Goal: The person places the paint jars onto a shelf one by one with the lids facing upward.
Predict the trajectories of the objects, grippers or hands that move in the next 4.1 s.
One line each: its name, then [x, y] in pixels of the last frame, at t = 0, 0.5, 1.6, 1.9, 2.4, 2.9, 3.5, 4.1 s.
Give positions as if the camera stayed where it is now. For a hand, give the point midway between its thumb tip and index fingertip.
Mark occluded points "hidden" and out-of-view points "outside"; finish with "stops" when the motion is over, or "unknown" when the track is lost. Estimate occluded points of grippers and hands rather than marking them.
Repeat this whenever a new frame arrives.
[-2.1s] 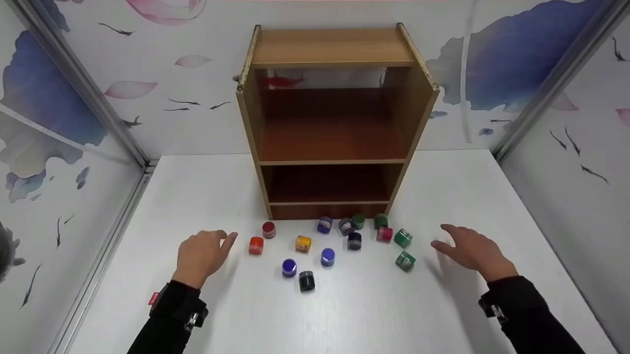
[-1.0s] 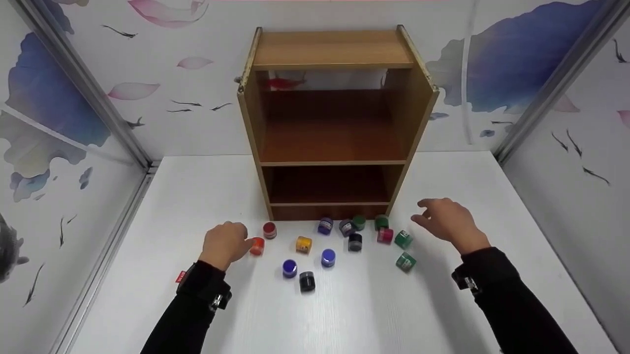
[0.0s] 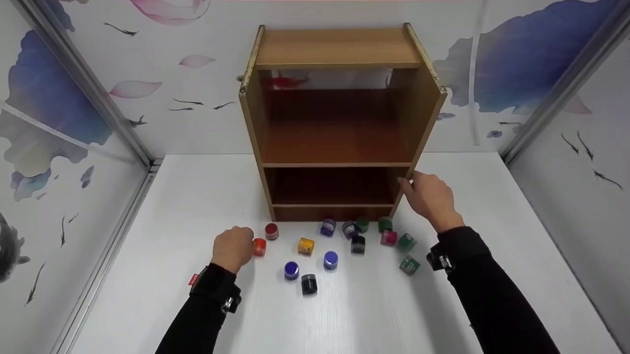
left hand: [255, 246] [264, 247] [266, 245] stops

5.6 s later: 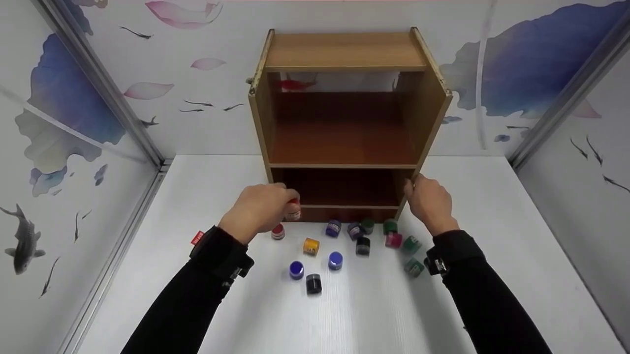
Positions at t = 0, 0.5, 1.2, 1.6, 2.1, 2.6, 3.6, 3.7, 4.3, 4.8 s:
orange paint jar: [292, 209] [303, 182] [299, 152] hidden hidden hidden hidden hidden [283, 144] [283, 144]
left hand: [303, 208] [312, 180] [304, 151] [298, 148] [290, 144] [290, 145] [301, 142] [306, 147] [308, 201] [291, 224]

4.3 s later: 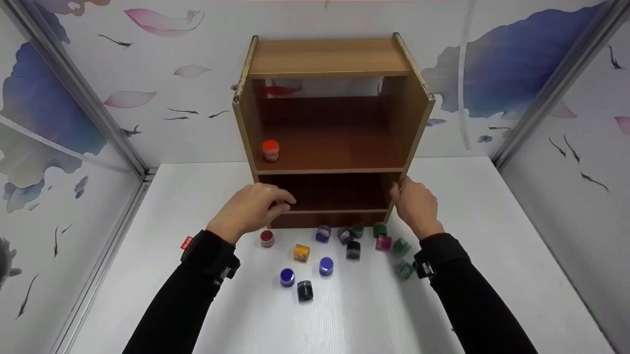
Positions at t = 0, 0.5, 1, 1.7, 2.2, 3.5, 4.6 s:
left hand: [297, 208] [281, 231] [273, 235] [278, 236] [275, 237] [276, 233] [284, 228]

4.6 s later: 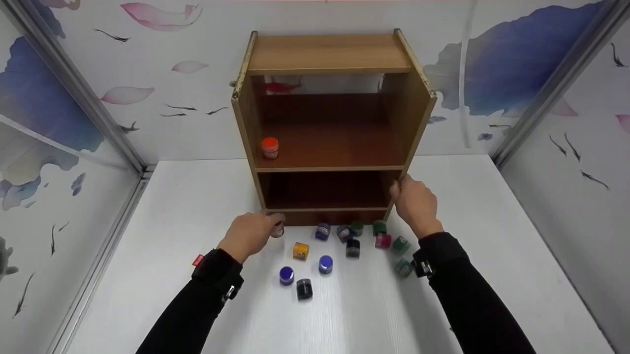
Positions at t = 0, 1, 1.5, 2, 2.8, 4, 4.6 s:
red paint jar: [277, 229] [285, 215] [287, 198] [293, 173] [293, 150] stops
left hand: [283, 226] [297, 213] [295, 198] [300, 170] [299, 146] [297, 139] [301, 150]

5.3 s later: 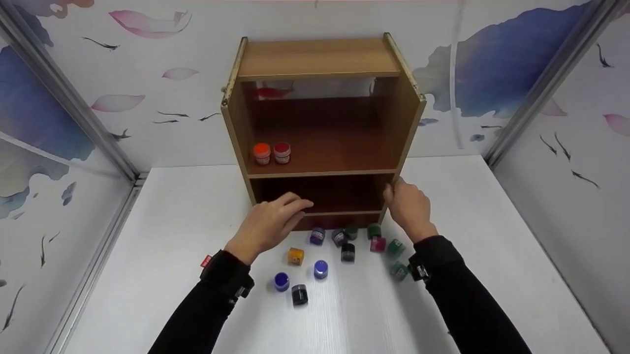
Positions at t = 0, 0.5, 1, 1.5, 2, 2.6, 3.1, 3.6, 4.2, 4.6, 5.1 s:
pink paint jar: [378, 245] [378, 245] [378, 245] [378, 245] [378, 245] [378, 245] [381, 250] [376, 253] [373, 250] [369, 250] [362, 245]
left hand: [314, 211] [327, 234] [344, 245] [354, 246] [373, 242] [381, 245] [381, 250] [379, 251] [381, 244] [377, 245] [373, 241]
right hand: [395, 190] [394, 190] [395, 199] [396, 218] [400, 222] [401, 223] [403, 223] [403, 223] [401, 222] [398, 220] [394, 216]

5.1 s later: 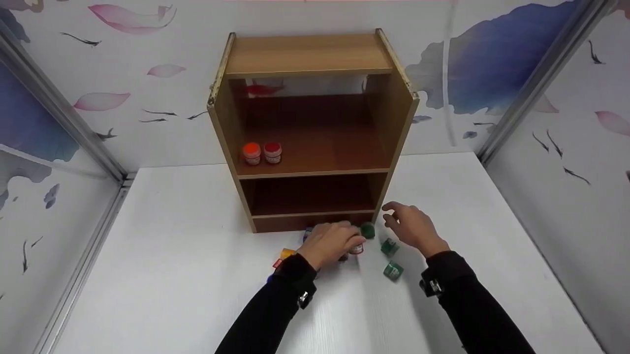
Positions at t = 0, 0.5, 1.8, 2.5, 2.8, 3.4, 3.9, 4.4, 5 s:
pink paint jar: [355, 246] [351, 235] [310, 170] [293, 152] stops
left hand: [366, 241] [363, 231] [322, 164] [306, 145] [305, 148] [306, 147] [298, 135] [306, 198] [294, 249]
right hand: [387, 215] [384, 206] [384, 191] stops

